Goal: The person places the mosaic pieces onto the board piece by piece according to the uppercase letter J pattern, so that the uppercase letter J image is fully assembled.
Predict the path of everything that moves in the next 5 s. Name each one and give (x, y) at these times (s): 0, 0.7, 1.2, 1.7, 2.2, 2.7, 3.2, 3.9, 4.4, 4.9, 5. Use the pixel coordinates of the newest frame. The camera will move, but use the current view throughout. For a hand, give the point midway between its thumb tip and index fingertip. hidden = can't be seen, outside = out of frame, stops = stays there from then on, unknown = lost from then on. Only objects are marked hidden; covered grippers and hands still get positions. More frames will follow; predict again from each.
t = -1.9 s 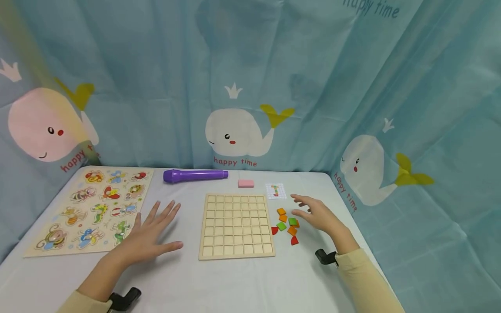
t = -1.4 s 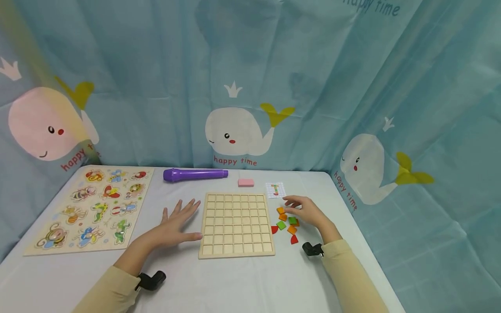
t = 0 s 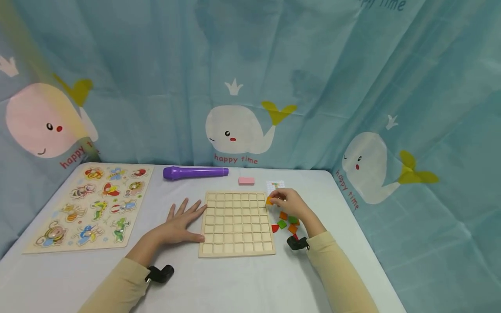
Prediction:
orange square tile: (269, 201) (245, 203) (233, 201) (229, 202) stops
right hand: (265, 202) (241, 204) (229, 200) (223, 201) (223, 199) (238, 198) (256, 200) (271, 209) (277, 215) (276, 214) (274, 212)

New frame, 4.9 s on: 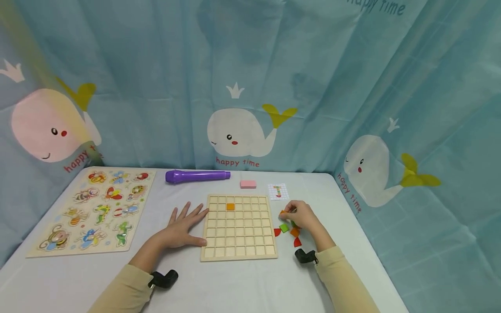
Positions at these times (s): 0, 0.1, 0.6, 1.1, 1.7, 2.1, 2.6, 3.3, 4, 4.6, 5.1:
orange square tile: (283, 214) (280, 210) (266, 207) (254, 203) (247, 205) stops
green square tile: (284, 228) (284, 228) (284, 228) (284, 228) (284, 228) (284, 228) (284, 228) (284, 228) (283, 219) (264, 207) (247, 205)
right hand: (278, 217) (276, 215) (262, 206) (250, 203) (242, 205) (241, 206) (253, 205) (275, 221) (278, 223) (258, 208) (243, 204)

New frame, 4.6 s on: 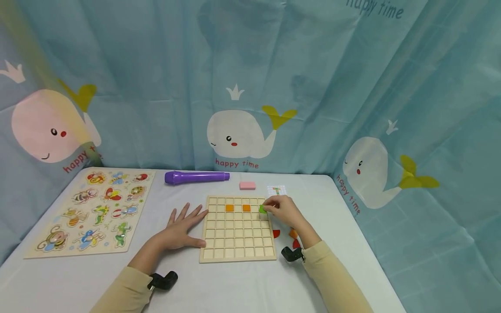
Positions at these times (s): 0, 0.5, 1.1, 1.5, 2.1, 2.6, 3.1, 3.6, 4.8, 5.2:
green square tile: (263, 209) (247, 206) (238, 207) stops
orange square tile: (299, 229) (299, 229) (299, 229) (299, 229) hidden hidden hidden (299, 228) (269, 209) (251, 211)
right hand: (257, 209) (243, 205) (232, 206) (232, 203) (245, 204) (265, 209) (287, 216) (295, 228) (266, 210) (248, 210)

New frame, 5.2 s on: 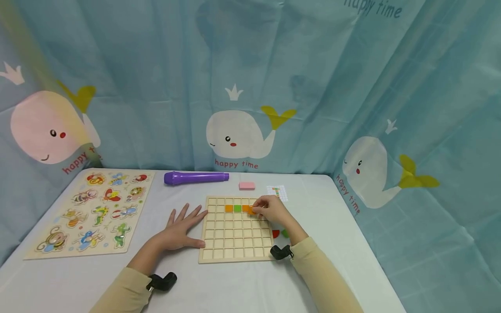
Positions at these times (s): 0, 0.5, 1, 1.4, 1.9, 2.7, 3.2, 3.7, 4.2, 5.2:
orange square tile: (250, 211) (238, 214) stops
green square tile: (286, 233) (286, 233) (286, 233) (286, 233) (286, 233) (287, 233) (285, 225) (273, 221) (257, 216) (238, 223)
right hand: (247, 210) (234, 213) (233, 214) (247, 211) (264, 216) (278, 231) (281, 227) (268, 220) (252, 216) (233, 222)

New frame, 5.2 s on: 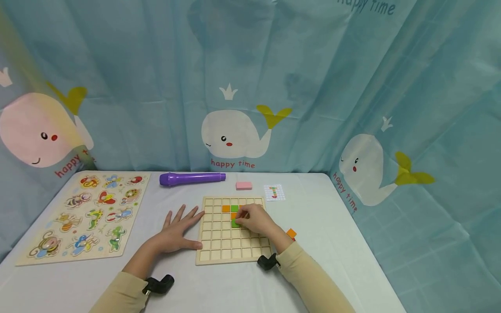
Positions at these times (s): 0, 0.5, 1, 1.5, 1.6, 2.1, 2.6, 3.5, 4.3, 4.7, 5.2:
orange square tile: (291, 233) (291, 233) hidden hidden hidden (291, 233) (290, 230) (248, 225) (235, 234) stops
right hand: (230, 223) (231, 223) (249, 220) (267, 225) (271, 226) (283, 233) (283, 229) (245, 227) (229, 234) (236, 230) (261, 226)

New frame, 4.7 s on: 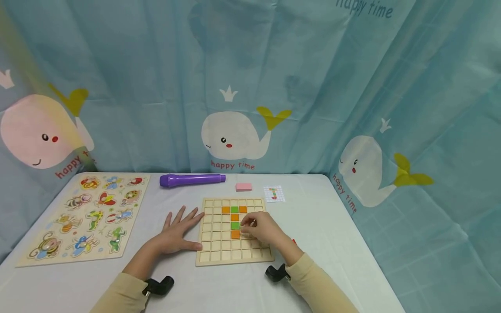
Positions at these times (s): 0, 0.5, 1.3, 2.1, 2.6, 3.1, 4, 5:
red quarter-circle tile: (273, 234) (273, 234) (274, 233) (246, 236) (236, 244) stops
red quarter-circle tile: (294, 242) (294, 242) (294, 242) (294, 242) (294, 242) (294, 242) hidden (279, 231)
right hand: (235, 231) (261, 227) (270, 236) (240, 237) (231, 244) (230, 241) (274, 239) (274, 237)

